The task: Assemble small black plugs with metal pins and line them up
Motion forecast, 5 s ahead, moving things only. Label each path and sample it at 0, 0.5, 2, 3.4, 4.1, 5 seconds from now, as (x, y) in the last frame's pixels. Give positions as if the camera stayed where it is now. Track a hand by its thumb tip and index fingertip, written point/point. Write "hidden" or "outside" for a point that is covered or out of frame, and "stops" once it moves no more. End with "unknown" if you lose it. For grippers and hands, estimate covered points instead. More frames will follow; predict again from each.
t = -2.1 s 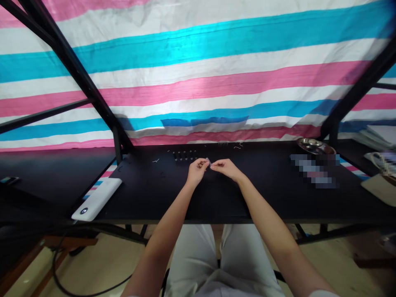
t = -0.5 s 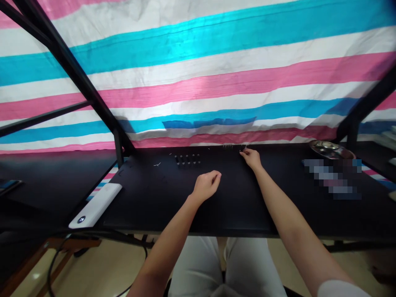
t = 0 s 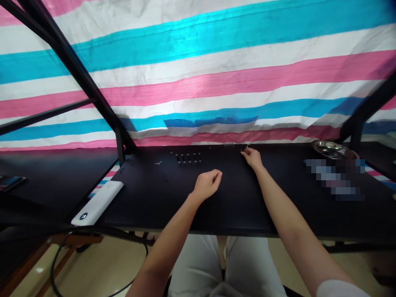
small black plug with metal pin: (200, 157) (200, 157) (201, 157) (218, 163) (220, 171) (243, 153)
left hand: (220, 175)/(222, 177) (220, 175)/(221, 177) (205, 164)/(197, 148) (216, 166)/(215, 164) (219, 171)/(219, 170) (220, 174)/(223, 170)
right hand: (242, 152)/(243, 153) (245, 154)/(244, 153) (244, 164)/(245, 166) (227, 162)/(226, 163) (220, 173)/(218, 172) (242, 154)/(244, 156)

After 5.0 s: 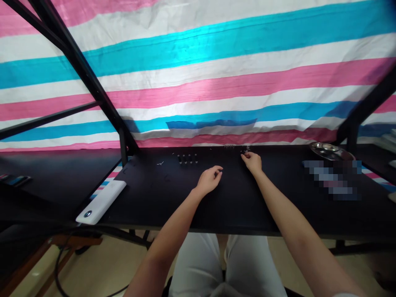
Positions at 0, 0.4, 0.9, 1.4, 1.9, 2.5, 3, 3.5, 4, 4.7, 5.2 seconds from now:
small black plug with metal pin: (196, 158) (196, 158) (196, 158) (196, 158) (196, 158) (196, 159) (197, 159) (216, 165) (219, 165) stops
left hand: (221, 174)/(223, 170) (222, 175)/(225, 171) (222, 175)/(225, 172) (222, 175)/(225, 172) (222, 175)/(224, 172) (202, 166)/(197, 152) (198, 161)/(198, 158) (215, 164)/(212, 162) (219, 166)/(214, 163) stops
right hand: (242, 155)/(243, 157) (242, 155)/(243, 156) (242, 155)/(243, 156) (242, 155)/(243, 156) (246, 157)/(246, 157) (245, 159)/(248, 158) (243, 161)/(244, 163) (223, 163)/(224, 162) stops

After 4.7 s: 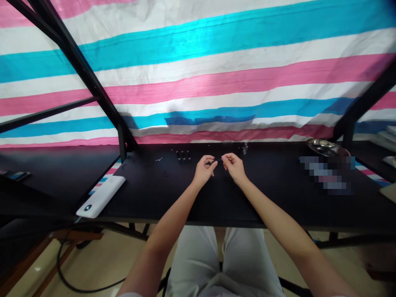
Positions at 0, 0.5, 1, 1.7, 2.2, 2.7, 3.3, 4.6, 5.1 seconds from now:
small black plug with metal pin: (217, 160) (217, 160) (215, 160) (216, 160) (216, 163) (226, 162) (239, 152) (245, 156) (244, 154)
left hand: (217, 161)/(213, 160) (215, 159)/(213, 161) (212, 158)/(212, 160) (216, 161)/(213, 161) (218, 164)/(215, 164) (217, 167)/(217, 167) (217, 170)/(219, 171) stops
right hand: (222, 157)/(223, 159) (222, 158)/(221, 159) (221, 161)/(219, 162) (219, 162)/(218, 161) (214, 171)/(215, 170) (226, 163)/(228, 164) (238, 154)/(240, 156) (245, 157)/(245, 156) (243, 156)/(245, 157)

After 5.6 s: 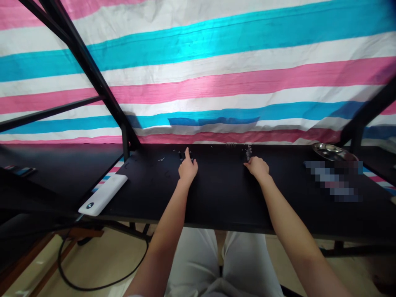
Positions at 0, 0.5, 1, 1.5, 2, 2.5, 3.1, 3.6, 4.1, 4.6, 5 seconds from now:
small black plug with metal pin: (191, 155) (191, 154) (213, 160) (222, 170) (222, 170) (221, 169) (220, 166) (223, 168) (222, 173) (225, 173) (245, 162)
left hand: (195, 161)/(187, 149) (193, 159)/(190, 151) (209, 163)/(209, 159) (219, 169)/(217, 167) (218, 169)/(217, 168) (216, 168)/(215, 174) (211, 163)/(211, 171) (220, 170)/(217, 169) (223, 174)/(220, 172) (220, 174)/(218, 173) (217, 172)/(217, 173)
right hand: (244, 164)/(248, 165) (233, 161)/(236, 165) (227, 162)/(225, 159) (226, 167)/(227, 168) (227, 168)/(226, 169) (227, 168)/(227, 168) (230, 166)/(230, 165) (229, 168)/(226, 165) (220, 178)/(220, 177) (224, 173)/(225, 174) (244, 163)/(245, 163)

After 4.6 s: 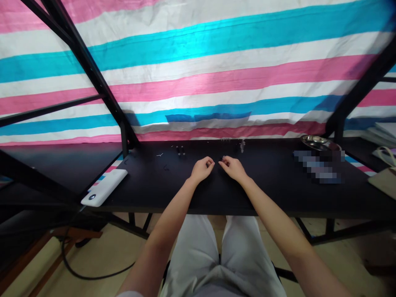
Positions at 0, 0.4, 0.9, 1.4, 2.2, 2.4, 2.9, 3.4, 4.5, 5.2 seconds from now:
small black plug with metal pin: (220, 163) (238, 154) (237, 149) (240, 152) (242, 154) stops
small black plug with metal pin: (183, 150) (183, 150) (183, 150) (183, 150) (183, 150) (183, 150) (183, 150) (183, 149) (211, 161) (211, 160)
left hand: (215, 164)/(214, 163) (212, 163)/(212, 164) (212, 164)/(213, 165) (211, 163)/(212, 165) (213, 166)/(213, 167) (215, 168)/(215, 170) (190, 179)/(194, 172) (185, 153)/(182, 141) (211, 158)/(208, 159) (209, 159)/(208, 158)
right hand: (219, 163)/(220, 165) (238, 155)/(238, 156) (236, 152)/(237, 153) (240, 154)/(240, 153) (242, 156)/(245, 155) (242, 157)/(246, 156) (244, 160)/(245, 161) (244, 162)/(244, 164) (215, 155)/(214, 158) (218, 157)/(216, 159)

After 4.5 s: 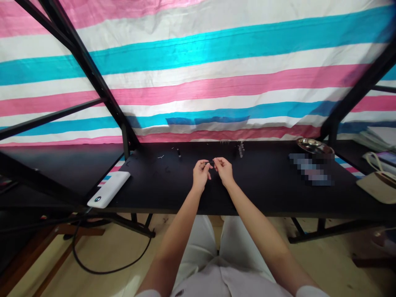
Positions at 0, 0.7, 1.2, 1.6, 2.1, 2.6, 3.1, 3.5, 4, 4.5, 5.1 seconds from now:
small black plug with metal pin: (210, 164) (211, 163) (212, 163) (217, 160) (209, 164) (208, 171) (213, 168) (227, 159) (236, 155) (236, 154) (241, 157)
left hand: (211, 162)/(208, 162) (209, 163)/(208, 162) (208, 163)/(208, 163) (208, 163)/(206, 166) (206, 162)/(207, 166) (209, 165)/(207, 169) (209, 166)/(209, 168) (211, 166)/(210, 169) (213, 168)/(213, 170) stops
right hand: (215, 159)/(214, 161) (217, 162)/(215, 163) (218, 163)/(216, 163) (223, 159)/(221, 160) (209, 168)/(210, 170) (208, 175)/(210, 176) (214, 168)/(215, 169) (227, 159)/(229, 160) (236, 158)/(238, 160) (235, 157)/(237, 159) (241, 157)/(242, 159)

